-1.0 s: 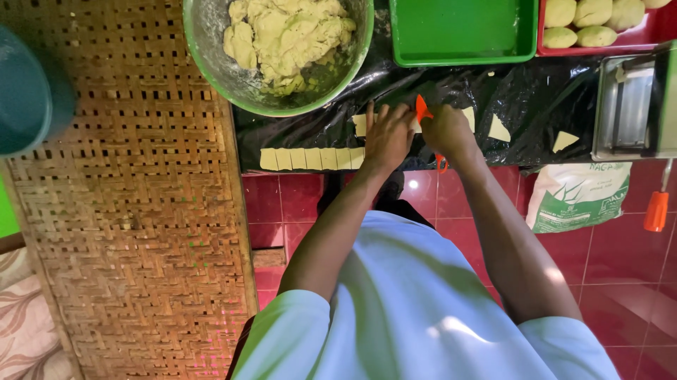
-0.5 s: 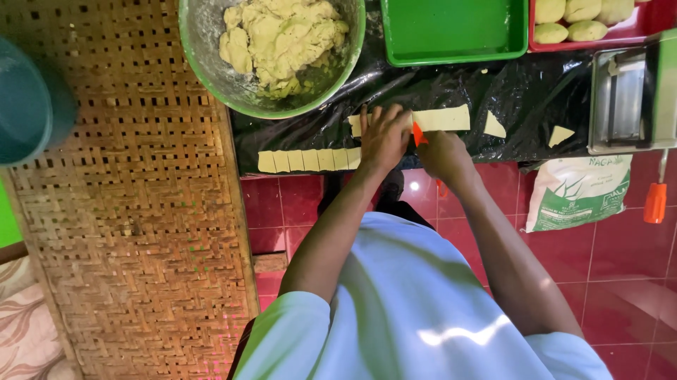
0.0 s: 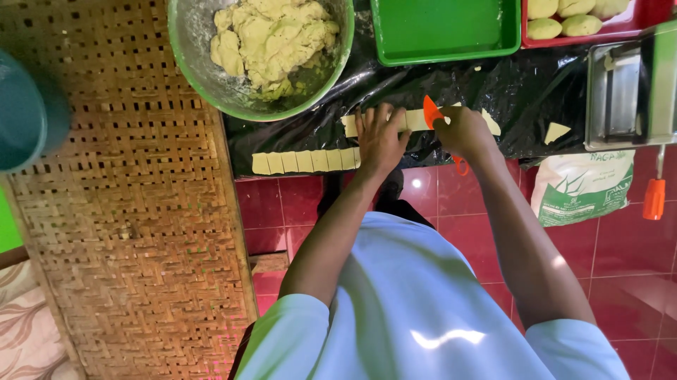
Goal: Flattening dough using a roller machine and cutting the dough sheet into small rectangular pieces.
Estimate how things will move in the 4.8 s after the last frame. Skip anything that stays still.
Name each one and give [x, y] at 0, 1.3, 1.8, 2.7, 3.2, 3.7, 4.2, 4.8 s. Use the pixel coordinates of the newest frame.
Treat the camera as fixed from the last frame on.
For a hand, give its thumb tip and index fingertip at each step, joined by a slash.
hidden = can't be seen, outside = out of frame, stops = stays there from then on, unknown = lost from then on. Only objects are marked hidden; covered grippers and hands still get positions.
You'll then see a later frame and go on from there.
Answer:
orange knife: [438, 121] [433, 119] [432, 130] [448, 120] [444, 118] [442, 126] [459, 140] [461, 118]
left hand: [408, 133]/[403, 111] [415, 129]/[416, 108] [417, 128]/[421, 113] [421, 130]/[417, 107] [425, 131]/[427, 108] [430, 128]/[435, 105] stops
right hand: [440, 120]/[437, 113] [434, 117]/[433, 116] [431, 127]/[433, 130] [450, 118]/[448, 115] [445, 117]/[444, 117] [441, 125]/[442, 127] [459, 139]/[459, 144] [462, 117]/[462, 117]

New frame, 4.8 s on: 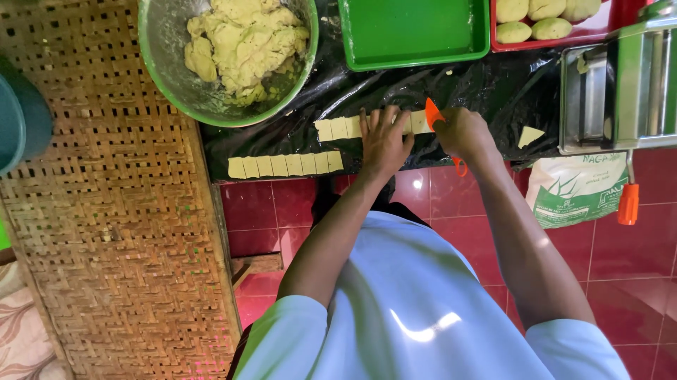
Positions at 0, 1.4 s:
orange knife: [439, 123] [469, 140]
left hand: [410, 136]/[407, 113] [418, 135]/[421, 106]
right hand: [439, 122]/[441, 122] [465, 137]/[468, 133]

